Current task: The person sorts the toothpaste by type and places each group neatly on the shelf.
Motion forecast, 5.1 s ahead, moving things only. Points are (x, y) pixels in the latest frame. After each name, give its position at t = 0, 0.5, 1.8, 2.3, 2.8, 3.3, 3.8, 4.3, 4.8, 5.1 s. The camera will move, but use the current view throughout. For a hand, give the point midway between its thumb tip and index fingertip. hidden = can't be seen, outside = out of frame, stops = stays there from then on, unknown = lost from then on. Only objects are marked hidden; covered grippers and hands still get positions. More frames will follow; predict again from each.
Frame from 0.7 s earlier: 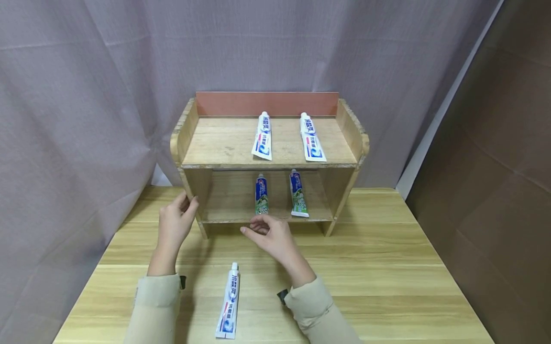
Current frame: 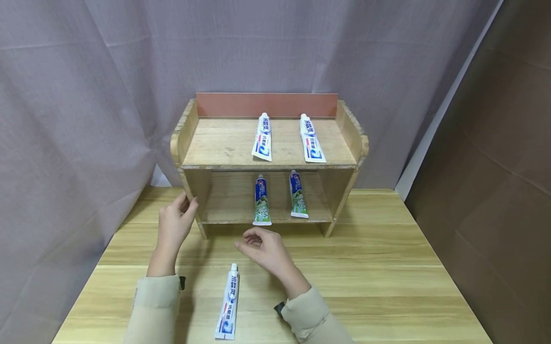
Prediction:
white and blue toothpaste tube: (229, 303) (229, 303) (229, 303) (229, 303) (228, 303) (237, 302) (243, 299) (245, 298) (242, 295) (240, 293)
right hand: (249, 241) (248, 250) (242, 279) (247, 291) (242, 293) (246, 293) (249, 291) (249, 292) (249, 290) (247, 288)

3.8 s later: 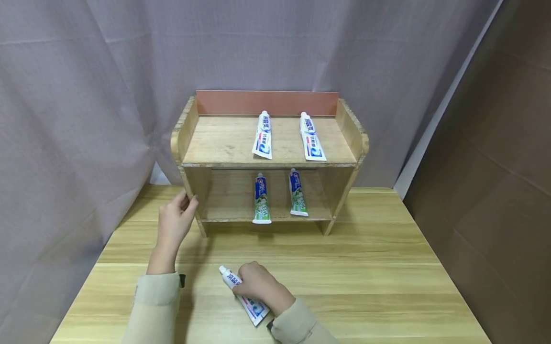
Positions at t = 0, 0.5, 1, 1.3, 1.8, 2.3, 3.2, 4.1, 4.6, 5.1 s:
white and blue toothpaste tube: (243, 296) (245, 295) (242, 293) (240, 291) (238, 287) (238, 284) (239, 283) (240, 278) (240, 273) (239, 268)
right hand: (249, 289) (249, 290) (248, 288) (247, 285) (243, 282) (244, 277) (244, 275) (245, 270) (245, 265) (244, 260)

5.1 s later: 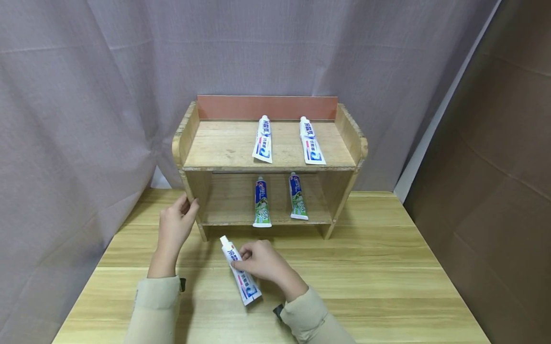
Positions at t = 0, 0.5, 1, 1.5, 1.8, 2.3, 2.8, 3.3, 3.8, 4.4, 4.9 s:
white and blue toothpaste tube: (239, 271) (238, 266) (238, 261) (237, 257) (236, 251) (236, 242) (234, 236) (229, 214) (226, 191) (218, 162) (219, 142)
right hand: (245, 263) (244, 258) (243, 254) (242, 250) (243, 244) (242, 236) (241, 231) (236, 208) (232, 184) (227, 156) (228, 134)

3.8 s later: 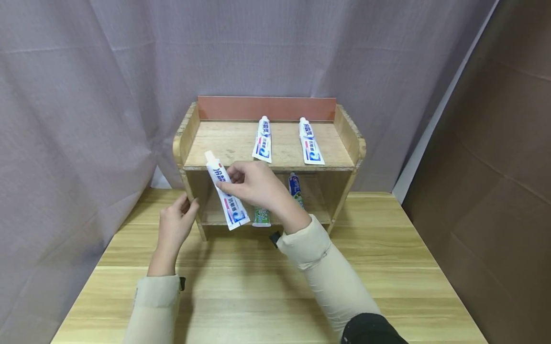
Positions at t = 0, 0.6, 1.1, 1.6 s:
white and blue toothpaste tube: (226, 190) (219, 161) (220, 142) (219, 133)
right hand: (232, 183) (227, 155) (228, 135) (229, 127)

